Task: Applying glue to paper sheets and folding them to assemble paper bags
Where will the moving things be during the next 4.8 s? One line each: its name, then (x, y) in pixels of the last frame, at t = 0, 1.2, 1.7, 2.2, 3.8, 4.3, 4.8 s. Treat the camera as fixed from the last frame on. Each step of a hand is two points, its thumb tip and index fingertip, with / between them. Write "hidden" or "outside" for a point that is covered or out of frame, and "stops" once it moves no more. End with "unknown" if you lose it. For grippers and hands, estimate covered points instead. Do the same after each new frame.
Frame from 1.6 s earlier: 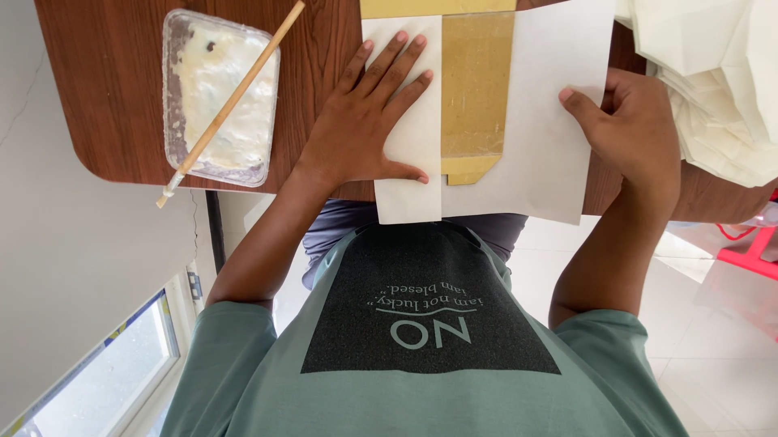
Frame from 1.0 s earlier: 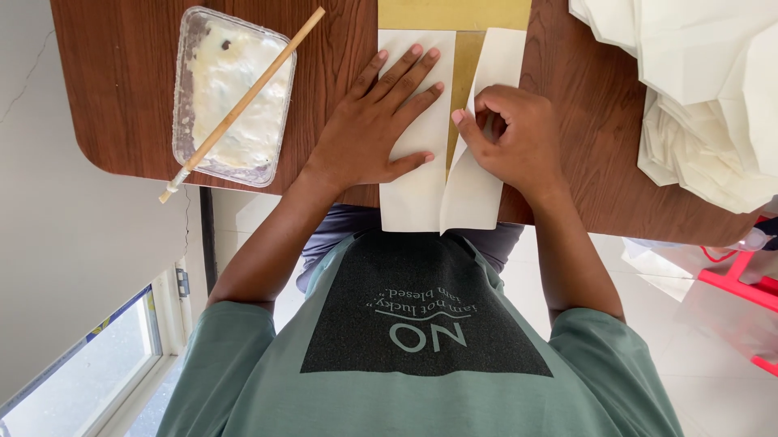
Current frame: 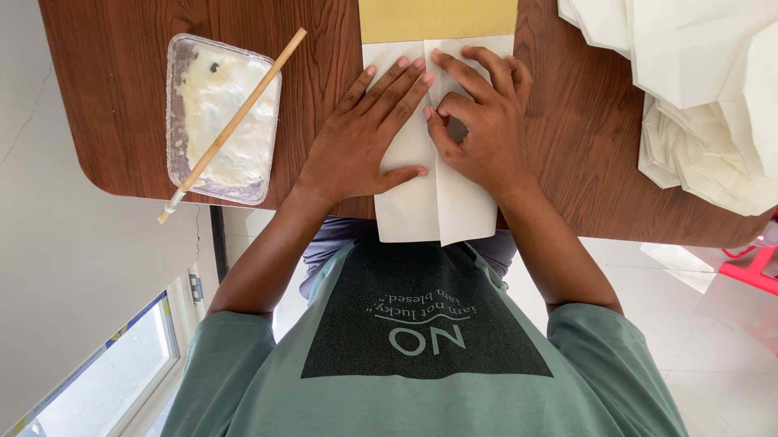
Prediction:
left hand: (436, 170)/(431, 80) (407, 217)/(409, 93) (418, 202)/(408, 88) (418, 189)/(402, 93) (394, 111)/(410, 87) unknown
right hand: (431, 103)/(446, 123) (439, 109)/(458, 59) (416, 149)/(413, 98) (414, 153)/(412, 88) unknown

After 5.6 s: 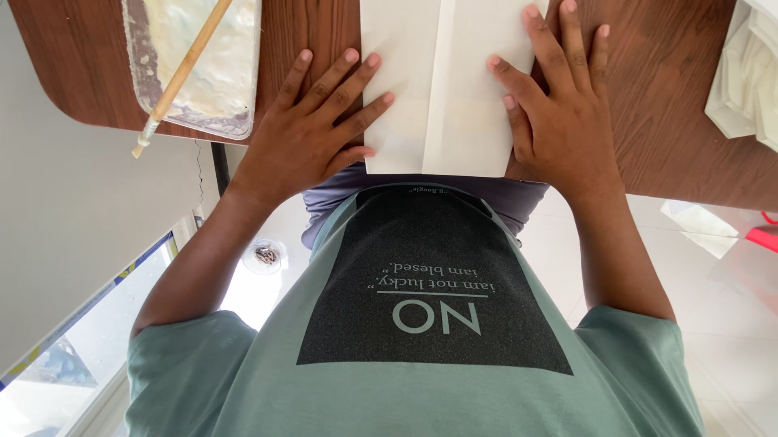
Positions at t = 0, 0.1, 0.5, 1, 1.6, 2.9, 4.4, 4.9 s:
white paper sheet: (444, 67) (443, 65) (444, 67) (441, 64) (448, 51) (447, 57) (452, 49) (455, 50)
left hand: (382, 152)/(397, 90) (378, 159)/(396, 93) (394, 142)/(391, 100) (408, 123)/(406, 46) (391, 58)/(415, 5) (431, 99)/outside (446, 53)/outside (442, 49)/outside
right hand: (514, 91)/(492, 66) (515, 92)/(493, 67) (513, 97)/(493, 70) (463, 130)/(466, 61) (506, 78)/outside (455, 122)/outside (455, 44)/outside (439, 98)/outside

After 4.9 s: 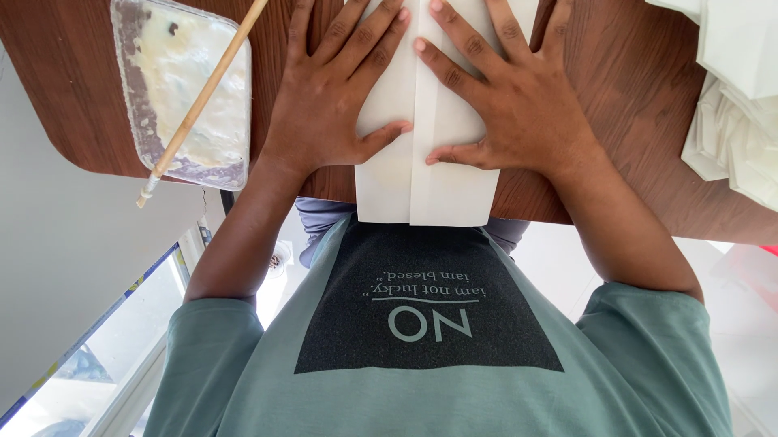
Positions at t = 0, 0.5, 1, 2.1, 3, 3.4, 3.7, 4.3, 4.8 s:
white paper sheet: (435, 109) (436, 108) (446, 105) (475, 124) (459, 91) stops
wooden glue brush: (208, 91) (208, 91) (208, 91) (208, 91) (339, 208) (372, 149) (383, 144) (353, 204) (352, 202)
left hand: (420, 118)/(406, 17) (392, 93)/(401, 27) (413, 127)/(403, 24) (418, 162)/(399, 51) (270, 211)/(264, 181) (177, 224)/(144, 194) (249, 193)/(92, 145) (270, 159)/(151, 171) (264, 160)/(148, 169)
right hand: (418, 163)/(418, 42) (398, 255)/(384, 205) (460, 217)/(491, 197) (513, 224)/(518, 216) (272, 248)/(288, 183) (364, 172)/(357, 156) (362, 169)/(382, 156) (304, 221)/(314, 202) (307, 221)/(317, 201)

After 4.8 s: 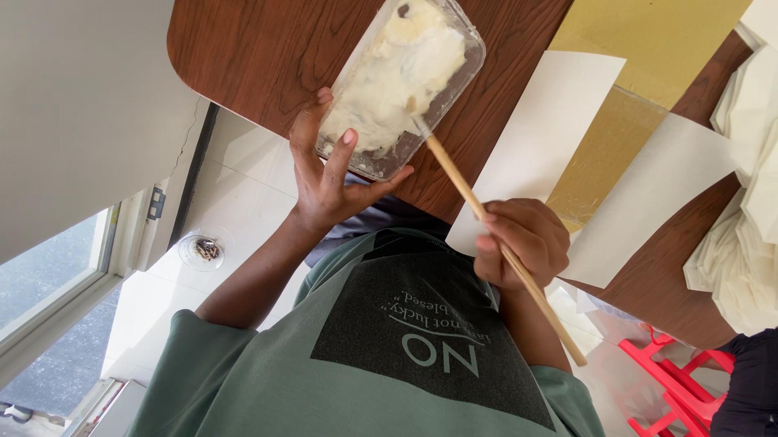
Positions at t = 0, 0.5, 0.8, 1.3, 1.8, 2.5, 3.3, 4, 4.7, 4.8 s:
white paper sheet: (590, 170) (590, 170) (590, 170) (590, 170) (595, 197) (594, 193) stops
wooden glue brush: (495, 231) (503, 230) (494, 236) (566, 247) (754, 260) (743, 219) (721, 170) (714, 244) (708, 217) (712, 205)
left hand: (411, 164)/(352, 135) (412, 165)/(356, 143) (412, 167)/(355, 140) (423, 199)/(352, 191) (548, 202)/(547, 186) (552, 216)/(580, 142) (557, 206)/(582, 141) (556, 211)/(584, 134) stops
right hand: (492, 237)/(497, 223) (503, 240)/(503, 223) (495, 241)/(493, 227) (604, 264)/(582, 247) outside outside/(765, 213) outside/(747, 177) (746, 252)/(719, 234) (716, 211)/(687, 208) (721, 204)/(684, 190)

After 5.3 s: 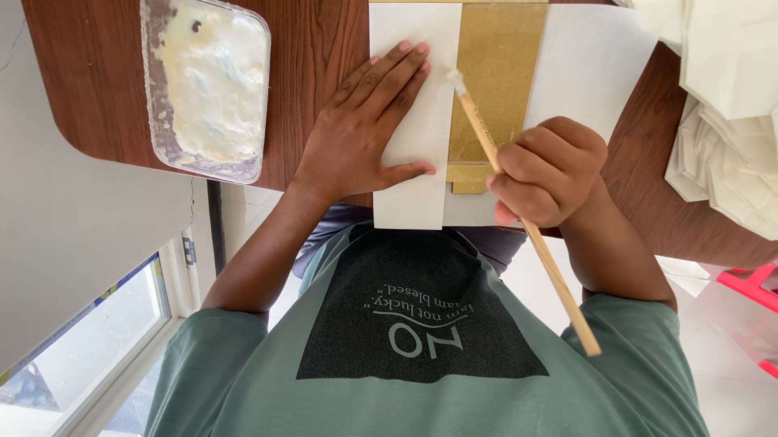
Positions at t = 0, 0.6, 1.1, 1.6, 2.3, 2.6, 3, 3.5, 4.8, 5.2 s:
wooden glue brush: (520, 206) (615, 85) (517, 197) (579, 55) (595, 56) (537, 197) (599, 74) (521, 174) (509, 188) (554, 195)
left hand: (444, 168)/(429, 63) (448, 169)/(432, 60) (447, 171)/(427, 60) (445, 168)/(427, 55) (448, 183)/(427, 56) (448, 182)/(426, 57) (450, 181)/(428, 56) (450, 180)/(427, 54) (440, 173)/(429, 54) (426, 155)/(431, 58)
right hand: (504, 219)/(506, 181) (584, 78)/(550, 81) (498, 204)/(502, 175) (558, 54)/(535, 64) (554, 58)/(533, 69) (518, 198)/(514, 166) (556, 66)/(534, 69) (500, 181)/(506, 147) (492, 199)/(501, 167) (517, 180)/(514, 163)

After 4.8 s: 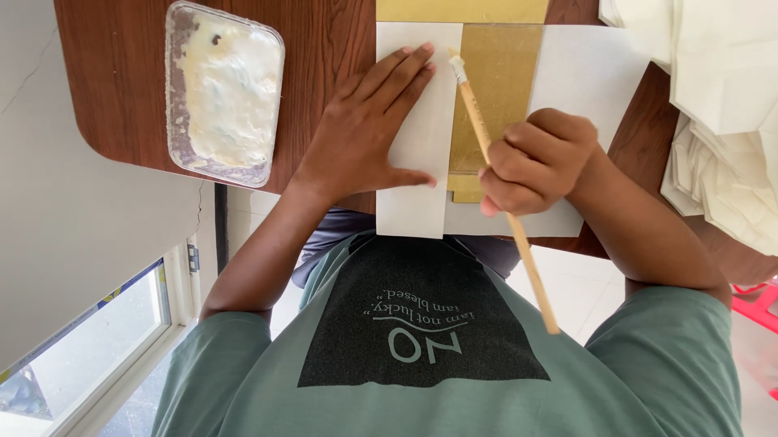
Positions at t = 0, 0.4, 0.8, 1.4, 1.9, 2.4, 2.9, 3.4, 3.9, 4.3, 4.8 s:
white paper sheet: (492, 134) (493, 131) (491, 129) (489, 128) (492, 129) (492, 128) (492, 130) (486, 132) (431, 134) stops
wooden glue brush: (503, 192) (546, 197) (521, 212) (512, 210) (563, 137) (570, 213) (590, 200) (595, 135) (595, 175) (448, 176) (398, 188)
clear plastic glue tub: (225, 95) (225, 95) (225, 95) (225, 95) (225, 95) (225, 95) (225, 95) (225, 95) (225, 95) (224, 96) (255, 113)
left hand: (439, 180)/(429, 66) (425, 162)/(432, 70) (422, 190)/(430, 68) (421, 189)/(430, 66) (421, 188)/(432, 67) (423, 189)/(433, 66) (424, 188)/(432, 65) (425, 190)/(431, 64) (284, 168)/(212, 117) (275, 148)/(148, 124) (296, 158)/(202, 149)
right hand: (487, 201)/(497, 172) (511, 182)/(508, 168) (485, 209)/(490, 185) (491, 208)/(495, 183) (525, 126)/(511, 123) (525, 198)/(509, 186) (524, 189)/(505, 176) (553, 147)/(548, 150) (689, 192)/(679, 173) (444, 170)/(451, 163) (375, 180)/(393, 164)

